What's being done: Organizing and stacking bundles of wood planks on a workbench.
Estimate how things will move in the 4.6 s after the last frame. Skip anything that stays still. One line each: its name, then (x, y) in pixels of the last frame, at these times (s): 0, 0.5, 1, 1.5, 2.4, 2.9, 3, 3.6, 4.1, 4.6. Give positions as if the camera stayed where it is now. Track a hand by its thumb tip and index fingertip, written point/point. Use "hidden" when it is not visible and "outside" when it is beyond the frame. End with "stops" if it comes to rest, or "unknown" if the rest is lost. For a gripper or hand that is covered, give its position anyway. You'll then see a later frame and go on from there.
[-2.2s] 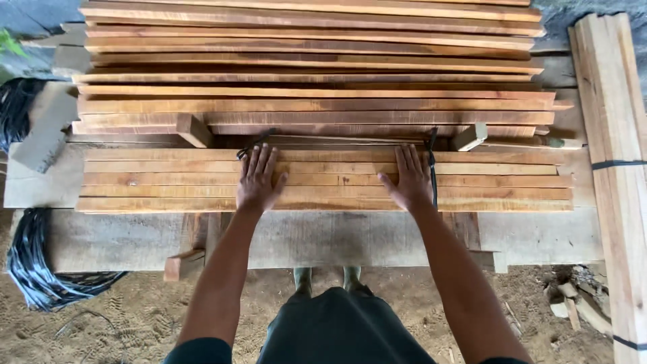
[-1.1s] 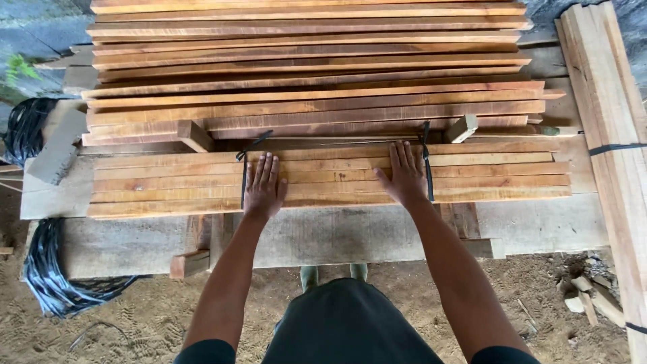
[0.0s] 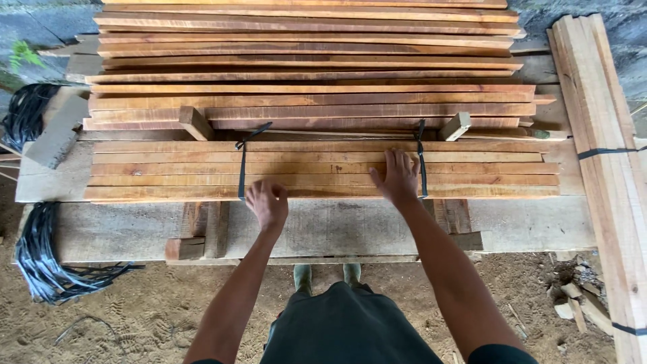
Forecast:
strapped bundle of orange wood planks: (323, 172) (332, 174) (329, 184) (336, 148) (543, 184) outside outside outside outside outside
left hand: (286, 188)/(279, 188) (279, 185)/(278, 198) (287, 194)/(285, 202) (286, 150)/(276, 151) (489, 145)/(456, 128) (638, 170)/(570, 152) (636, 171)/(582, 154) outside/(597, 148) (595, 172)/(553, 162) (606, 182)/(580, 167)
right hand: (372, 170)/(385, 152) (363, 141)/(379, 151) (365, 150)/(389, 172) (417, 123)/(438, 149) (607, 219)/(608, 235) outside outside outside outside (642, 266)/(625, 287)

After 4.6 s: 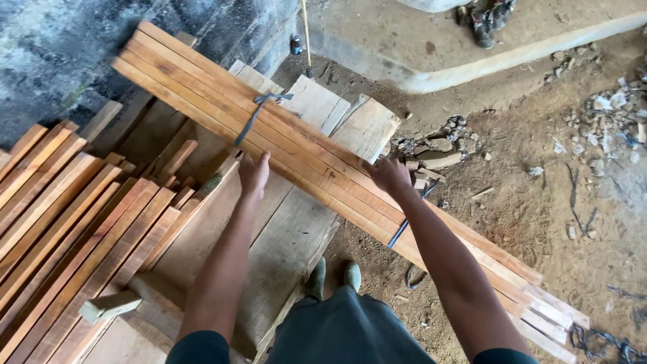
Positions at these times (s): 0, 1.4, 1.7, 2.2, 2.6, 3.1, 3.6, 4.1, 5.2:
strapped bundle of orange wood planks: (318, 167) (315, 168) (304, 163) stops
left hand: (270, 151)/(252, 151) (275, 164)/(272, 172) (299, 185)/(278, 163) (307, 193)/(291, 172) (301, 221)/(295, 196) (226, 282)/(205, 257) outside outside outside
right hand: (359, 168)/(376, 183) (358, 163)/(373, 181) (355, 176)/(355, 153) (336, 187)/(344, 159) (336, 184)/(347, 155) (281, 222)/(283, 181) outside/(151, 323) outside outside

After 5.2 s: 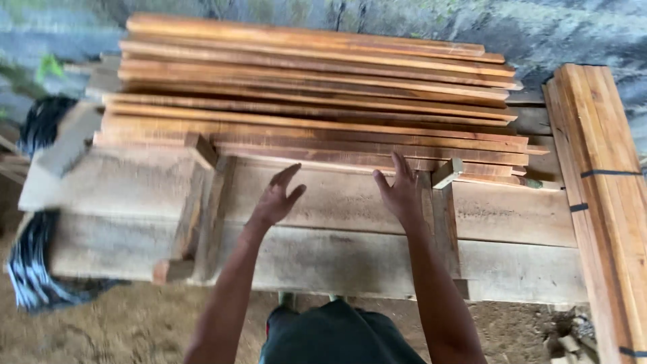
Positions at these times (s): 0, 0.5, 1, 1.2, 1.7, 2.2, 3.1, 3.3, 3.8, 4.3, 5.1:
long reddish-orange wood plank: (318, 145) (318, 145) (318, 145) (318, 145) (318, 145) (317, 153) (316, 152) (316, 150) (307, 138) (303, 155) (310, 178)
left hand: (305, 188)/(300, 166) (285, 178)/(285, 157) (274, 157)/(258, 162) (256, 154)/(250, 139) (257, 157)/(250, 143) (255, 162)/(251, 143) (254, 159)/(251, 141) (257, 148)/(248, 134) (257, 140)/(241, 114) (241, 162)/(226, 140) (256, 182)/(241, 165)
right hand: (375, 173)/(391, 153) (361, 173)/(379, 158) (363, 174)/(370, 163) (369, 168)/(380, 151) (377, 169)/(382, 147) (372, 167)/(382, 149) (381, 168)/(385, 151) (384, 149)/(388, 151) (385, 157)/(393, 133) (377, 164)/(391, 146) (368, 189)/(381, 173)

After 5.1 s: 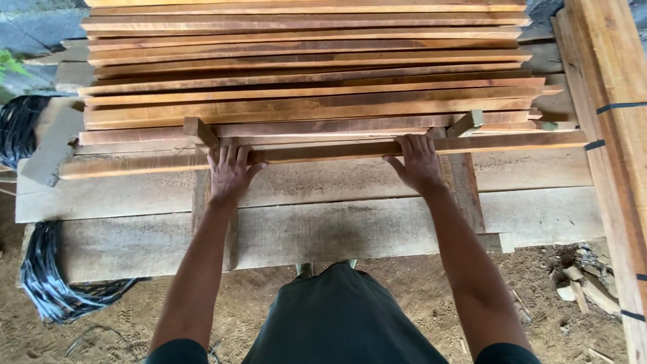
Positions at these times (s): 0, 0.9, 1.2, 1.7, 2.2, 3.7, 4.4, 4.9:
long reddish-orange wood plank: (323, 153) (321, 164) (323, 169) (323, 166) (321, 155) (318, 160) (313, 157) (306, 158)
left hand: (267, 165)/(248, 148) (262, 168)/(257, 165) (266, 179)/(264, 167) (269, 179)/(269, 166) (268, 169)/(269, 155) (278, 164)/(262, 160) (274, 163)/(258, 159) (271, 165)/(256, 160)
right hand: (385, 157)/(396, 138) (387, 169)/(393, 157) (387, 175)/(391, 161) (387, 169)/(386, 154) (386, 162)/(386, 146) (383, 155)/(390, 153) (375, 151)/(386, 148) (375, 143)/(390, 142)

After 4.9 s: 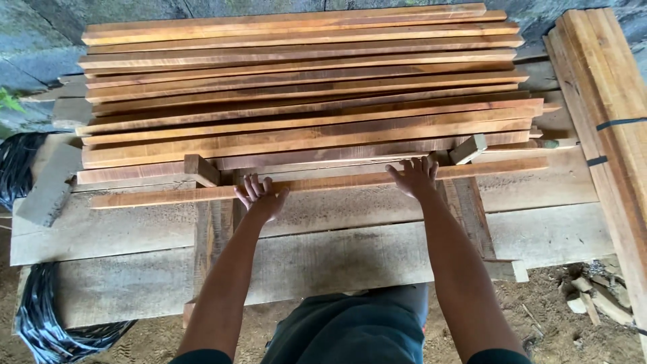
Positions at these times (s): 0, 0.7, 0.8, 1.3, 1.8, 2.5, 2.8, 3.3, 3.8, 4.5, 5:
long reddish-orange wood plank: (321, 183) (336, 179) stops
long tan-brown wood plank: (299, 106) (299, 106) (299, 106) (299, 106) (299, 106) (311, 106) (312, 106) (327, 106) (336, 134) (338, 178) (337, 174)
left hand: (285, 189)/(269, 185) (293, 180)/(276, 175) (291, 183)/(277, 171) (277, 146)/(273, 138) (268, 115)/(257, 97) (278, 113)/(266, 107) (281, 117)/(266, 108) (279, 122)/(270, 105) (293, 148)/(284, 125) (293, 191)/(283, 177) (298, 185)/(290, 169)
right hand: (387, 165)/(401, 163) (393, 157)/(403, 153) (399, 152)/(406, 143) (408, 127)/(412, 113) (393, 108)/(395, 89) (388, 107)/(397, 96) (393, 112)/(404, 95) (408, 105)/(420, 94) (412, 137)/(428, 113) (407, 177)/(421, 160) (406, 174)/(412, 158)

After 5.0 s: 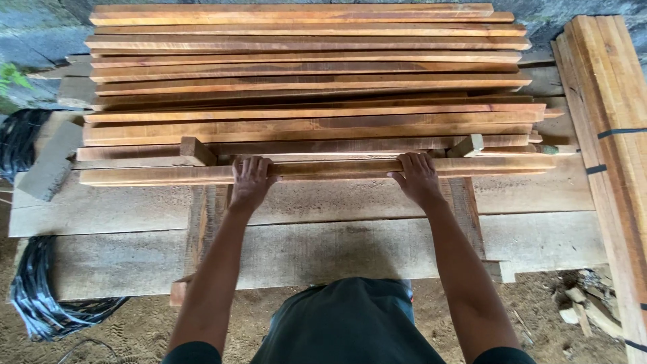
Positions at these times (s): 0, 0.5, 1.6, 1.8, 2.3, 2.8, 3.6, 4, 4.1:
long tan-brown wood plank: (317, 170) (318, 172) (320, 174) (321, 176) (317, 177) (319, 176) (323, 184) stops
left hand: (277, 179)/(269, 162) (278, 182)/(271, 170) (280, 183)/(273, 168) (280, 184)/(270, 169) (313, 188)/(305, 174) (313, 188)/(308, 171) (278, 195)/(274, 173) (285, 193)/(275, 173) (294, 188)/(284, 168)
right hand: (392, 175)/(399, 158) (392, 178)/(397, 162) (392, 178)/(398, 162) (390, 180)/(400, 164) (368, 188)/(375, 173) (368, 184)/(371, 165) (386, 188)/(391, 175) (383, 191)/(388, 167) (366, 190)/(375, 159)

